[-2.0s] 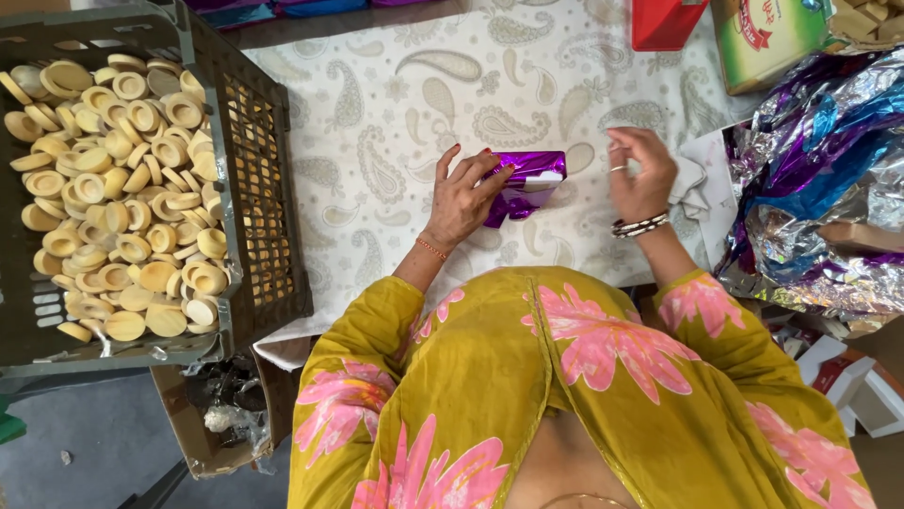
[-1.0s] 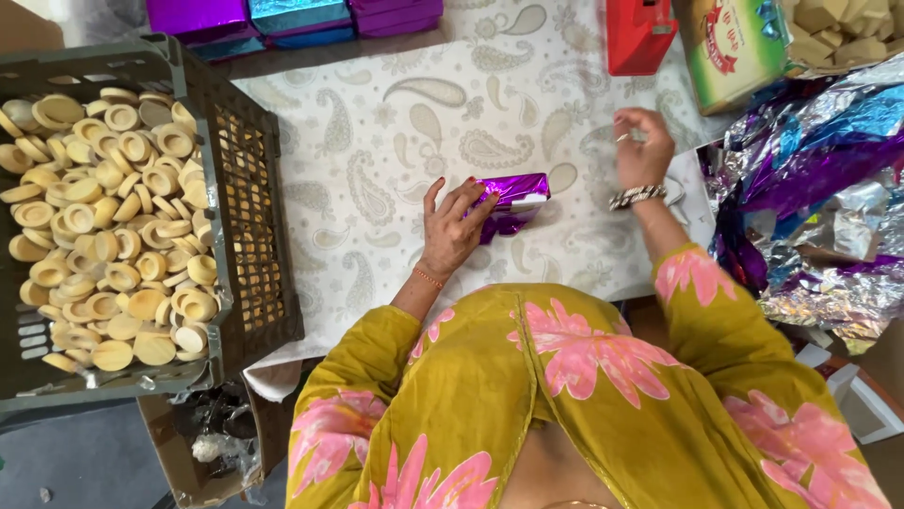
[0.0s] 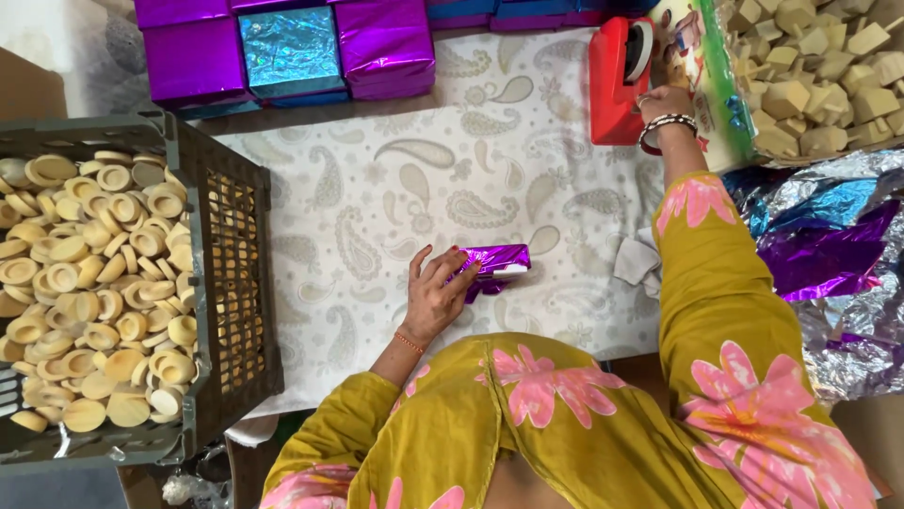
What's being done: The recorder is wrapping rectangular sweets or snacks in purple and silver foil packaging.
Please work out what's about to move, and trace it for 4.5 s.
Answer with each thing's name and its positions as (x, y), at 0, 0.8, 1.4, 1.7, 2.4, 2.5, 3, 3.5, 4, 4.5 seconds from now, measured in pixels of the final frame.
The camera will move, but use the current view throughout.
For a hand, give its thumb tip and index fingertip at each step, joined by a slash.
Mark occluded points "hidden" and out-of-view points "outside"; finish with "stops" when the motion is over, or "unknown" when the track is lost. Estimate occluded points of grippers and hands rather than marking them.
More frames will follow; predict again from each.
small box wrapped in purple foil: (493, 263) (492, 261) (494, 262) (494, 264) (493, 261) (494, 263) (486, 274) (486, 283) stops
left hand: (466, 277)/(478, 265) (469, 277)/(477, 264) (468, 278)/(479, 263) (468, 279)/(479, 265) (470, 279)/(478, 265) (471, 280)/(479, 267) (461, 294)/(475, 281) (461, 309)/(472, 292) stops
right hand: (639, 96)/(643, 100) (642, 110)/(643, 106) (637, 118)/(644, 116) (638, 119)/(649, 117) (640, 137)/(656, 132) (646, 150)/(655, 145) (567, 233)/(584, 228) (504, 279)/(521, 274) (501, 292)/(519, 286) (503, 293)/(519, 288)

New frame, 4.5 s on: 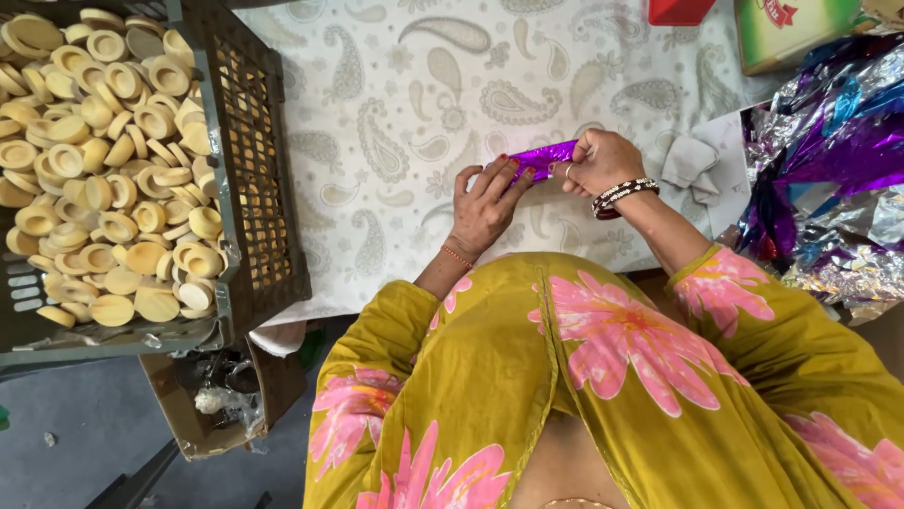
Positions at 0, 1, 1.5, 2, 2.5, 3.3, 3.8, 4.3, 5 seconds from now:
right hand: (558, 170)/(576, 164) (577, 181)/(592, 168) (590, 170)/(601, 159) (577, 183)/(558, 169) (633, 104)/(632, 95) outside outside outside (667, 103)/(665, 104)

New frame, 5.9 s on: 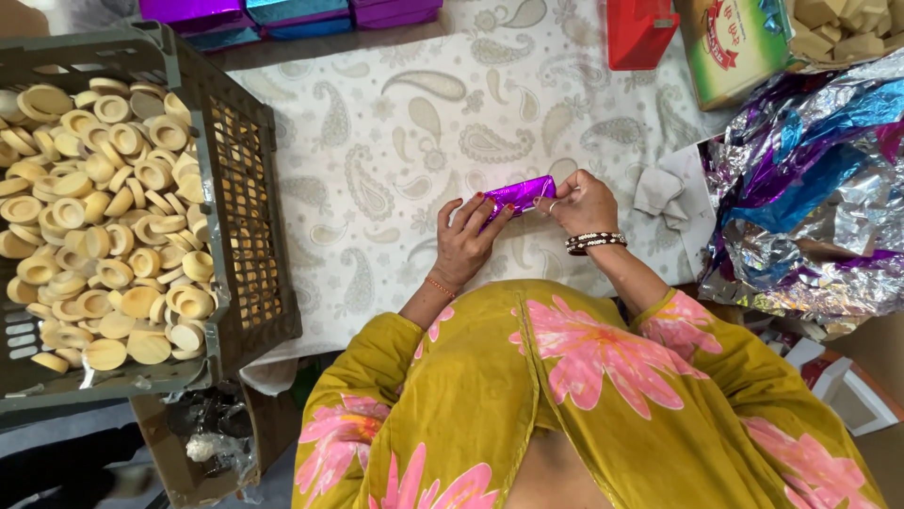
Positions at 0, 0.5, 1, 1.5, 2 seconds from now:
right hand: (539, 201)/(561, 195) (542, 205)/(555, 189) (550, 216)/(532, 192) (563, 211)/(568, 190) (550, 214)/(553, 188)

